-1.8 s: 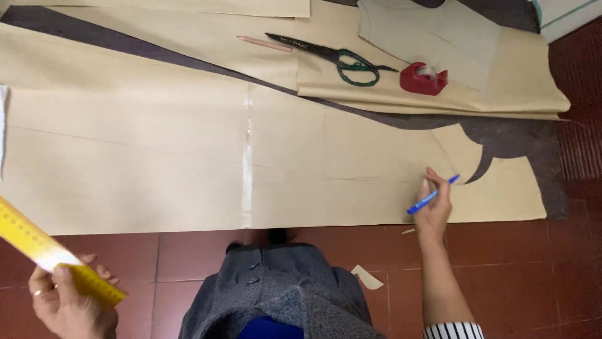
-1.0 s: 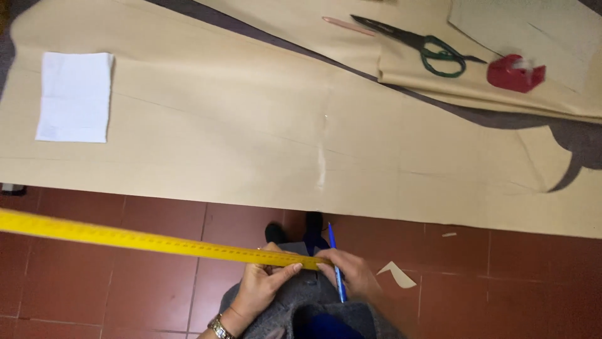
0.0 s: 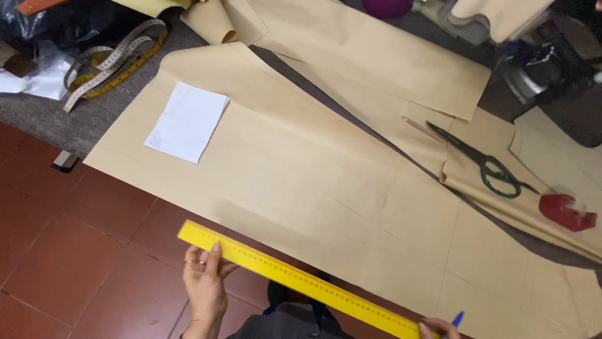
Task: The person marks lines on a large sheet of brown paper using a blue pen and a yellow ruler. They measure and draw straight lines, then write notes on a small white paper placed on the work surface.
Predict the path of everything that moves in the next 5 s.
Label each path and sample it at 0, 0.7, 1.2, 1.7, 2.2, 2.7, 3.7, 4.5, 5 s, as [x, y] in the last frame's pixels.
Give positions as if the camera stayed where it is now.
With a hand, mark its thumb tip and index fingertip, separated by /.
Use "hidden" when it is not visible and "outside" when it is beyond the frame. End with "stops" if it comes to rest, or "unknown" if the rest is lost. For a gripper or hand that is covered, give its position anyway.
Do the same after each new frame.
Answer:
yellow ruler: [301, 282] [115, 203] [211, 234] [211, 213] [207, 206] [203, 215] [209, 197] [208, 204] [227, 211]
blue ballpoint pen: [454, 325] [429, 231] [396, 208] [436, 215] [463, 237] [421, 207] [347, 168] [354, 155] [353, 156]
left hand: [218, 248]/[211, 244] [198, 262]/[202, 259] [216, 276]/[213, 266] [203, 258]/[203, 252] [196, 249]/[197, 249] [194, 258]/[195, 261] [233, 236]/[219, 231] [220, 231]/[208, 231] [224, 218]/[220, 207]
right hand: [418, 320]/[422, 318] [412, 228]/[413, 214] [381, 209]/[381, 196] [422, 210]/[426, 200] [451, 230]/[458, 219] [407, 203]/[411, 192] [333, 170]/[334, 160] [340, 154]/[342, 146] [339, 155]/[342, 147]

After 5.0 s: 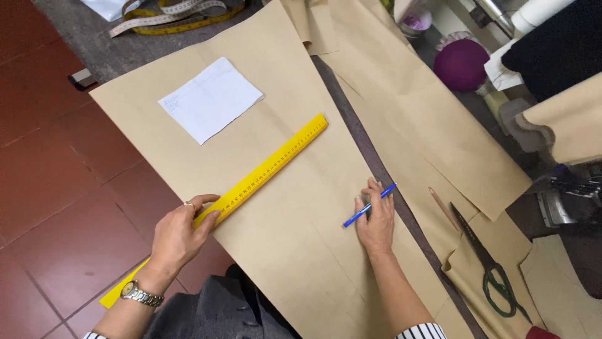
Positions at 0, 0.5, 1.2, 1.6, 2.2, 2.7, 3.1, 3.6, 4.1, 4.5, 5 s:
yellow ruler: [221, 207] [238, 202] [244, 198] stops
blue ballpoint pen: [369, 206] [370, 205] [369, 204] [370, 207] [370, 206] [369, 206] [372, 204] [295, 110] [302, 107] [430, 245] [392, 225]
small white note paper: [211, 100] [211, 100] [211, 100] [211, 100] [211, 100] [211, 100] [211, 100] [211, 100] [259, 79] [391, 216] [362, 252]
large brown paper pattern piece: [325, 240] [316, 229] stops
left hand: [215, 214]/[217, 199] [232, 206]/[237, 192] [236, 205]/[238, 191] [214, 227]/[213, 213] [218, 233]/[217, 210] [218, 233]/[218, 210] [220, 234]/[219, 210] [220, 229]/[218, 208] [219, 227]/[217, 206] [218, 229]/[218, 208] [219, 234]/[218, 211]
right hand: [356, 199]/[361, 193] [357, 198]/[363, 193] [356, 197]/[363, 192] [356, 199]/[363, 195] [356, 199]/[362, 194] [357, 199]/[362, 195] [359, 197]/[365, 193] [275, 113]/[286, 107] [294, 110]/[300, 105] [413, 241]/[421, 243] [391, 217]/[373, 207]

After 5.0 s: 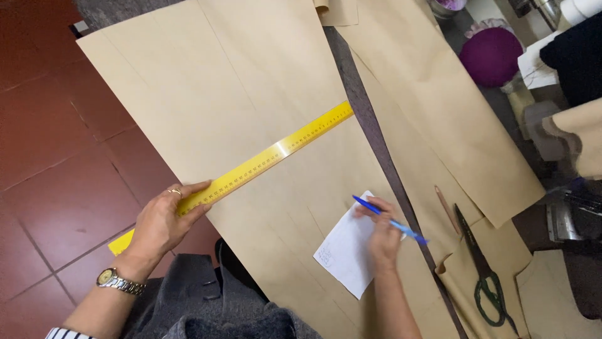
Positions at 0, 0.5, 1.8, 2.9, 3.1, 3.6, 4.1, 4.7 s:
blue ballpoint pen: [390, 220] [380, 199] [370, 206] [371, 201] [387, 186] [382, 203] [368, 204] [366, 203]
small white note paper: [356, 245] [355, 240] [351, 216] [352, 215] [351, 214] [358, 215] stops
right hand: [391, 212]/[373, 200] [361, 199]/[372, 196] [346, 202]/[344, 201] [361, 187]/[363, 180] [369, 178]/[381, 173] [360, 187]/[356, 181] [343, 201]/[342, 200] [344, 201]/[343, 200]

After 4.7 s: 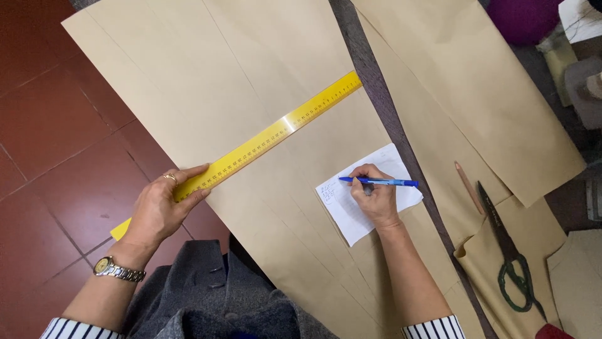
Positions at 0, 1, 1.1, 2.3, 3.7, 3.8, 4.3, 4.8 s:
yellow ruler: [242, 155] [243, 156] [243, 156] [241, 155] [246, 158] [246, 158] [207, 158] [148, 236]
blue ballpoint pen: [378, 181] [384, 180] [384, 179] [389, 176] stops
left hand: [207, 193]/[206, 167] [208, 193]/[207, 167] [208, 193]/[207, 167] [208, 193]/[210, 166] [213, 193]/[215, 169] [213, 193]/[215, 169] [168, 206]/[161, 186] [103, 274]/[93, 278]
right hand: [355, 179]/[354, 178] [359, 177]/[357, 176] [359, 177]/[357, 177] [365, 175]/[363, 176] [370, 174]/[367, 175] [370, 174]/[367, 176] [368, 174]/[366, 175] [367, 172]/[364, 171]

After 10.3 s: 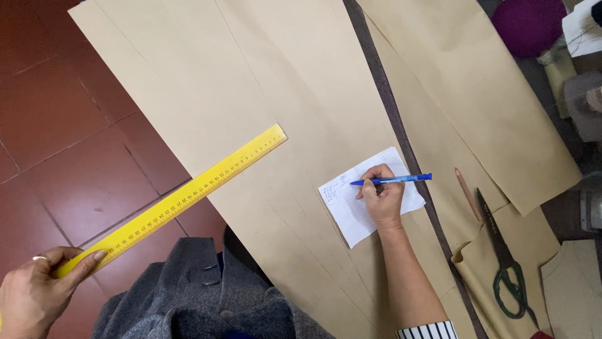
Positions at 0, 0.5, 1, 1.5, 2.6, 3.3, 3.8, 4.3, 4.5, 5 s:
yellow ruler: [149, 219] [146, 218] [228, 130] [248, 116] stops
left hand: [96, 255]/[80, 259] [94, 250]/[85, 256] [185, 149]/[179, 155] [265, 143]/[258, 139] [277, 141]/[263, 144] stops

